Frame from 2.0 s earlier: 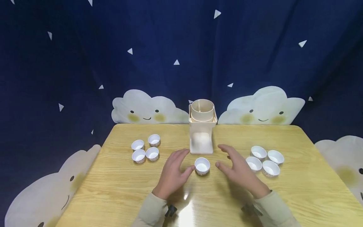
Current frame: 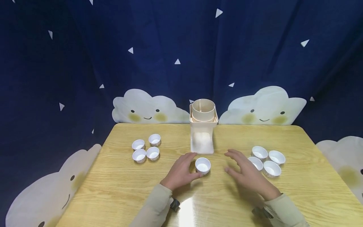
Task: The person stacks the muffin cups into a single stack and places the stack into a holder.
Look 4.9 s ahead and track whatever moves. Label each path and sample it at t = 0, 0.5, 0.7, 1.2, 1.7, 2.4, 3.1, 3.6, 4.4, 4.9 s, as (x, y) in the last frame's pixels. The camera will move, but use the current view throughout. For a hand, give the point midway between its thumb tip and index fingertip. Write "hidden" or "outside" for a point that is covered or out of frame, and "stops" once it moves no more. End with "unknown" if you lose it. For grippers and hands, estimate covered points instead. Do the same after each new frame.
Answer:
left hand: (202, 164) (205, 164) (206, 165) (205, 165) (206, 164) (206, 167) stops
right hand: (227, 160) (226, 161) (225, 161) (223, 161) (224, 161) (232, 160) (257, 156) (276, 158) (288, 154) (282, 156)

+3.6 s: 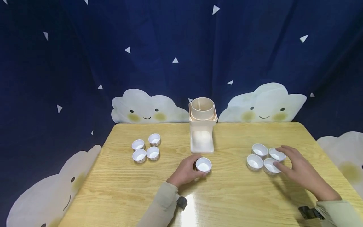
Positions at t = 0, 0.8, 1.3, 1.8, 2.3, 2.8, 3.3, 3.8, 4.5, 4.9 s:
white paper muffin cup: (277, 154) (277, 154) (277, 154) (277, 154) (277, 154) (277, 154) (278, 154) (280, 155) (280, 153) (283, 150)
right hand: (276, 155) (288, 152) (282, 153) (279, 154) (279, 155) (278, 155) (279, 155) (282, 155) (282, 153) (285, 149)

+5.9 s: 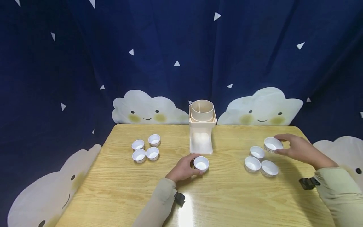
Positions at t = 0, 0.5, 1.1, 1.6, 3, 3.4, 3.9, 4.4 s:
white paper muffin cup: (273, 145) (263, 145) (257, 146) (250, 147) (219, 158) (214, 156) (209, 158) (206, 157)
right hand: (274, 144) (266, 144) (258, 145) (252, 146) (223, 157) (218, 157) (212, 157) (209, 157)

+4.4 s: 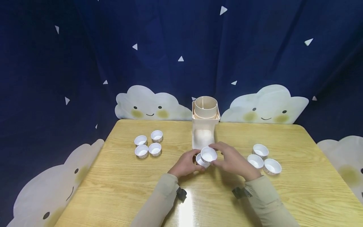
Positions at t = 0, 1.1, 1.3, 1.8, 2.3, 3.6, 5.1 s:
white paper muffin cup: (209, 154) (206, 156) (205, 156) (204, 157) (203, 156) (202, 158) (203, 159)
right hand: (212, 154) (209, 155) (209, 156) (207, 156) (207, 155) (205, 156) (244, 153)

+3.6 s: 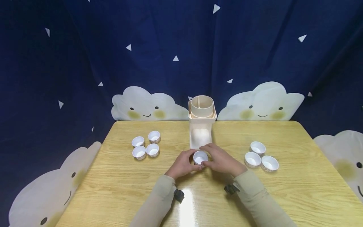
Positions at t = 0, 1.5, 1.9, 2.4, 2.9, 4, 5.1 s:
right hand: (202, 155) (241, 151) (258, 152) (273, 154) (278, 162) (273, 163) (272, 164)

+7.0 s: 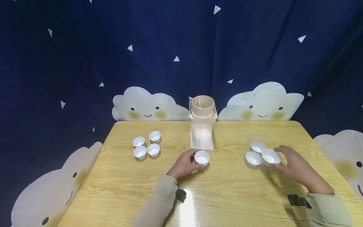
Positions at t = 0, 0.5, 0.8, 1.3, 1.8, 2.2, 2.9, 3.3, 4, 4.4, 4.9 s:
white paper muffin cup: (271, 157) (261, 156) (254, 155) (240, 155) (226, 155) (215, 155) (211, 154) (208, 154) (207, 152) (204, 154) (203, 154)
right hand: (273, 158) (264, 156) (257, 155) (243, 155) (229, 155) (218, 154) (214, 153) (211, 153) (210, 152) (207, 153) (206, 154)

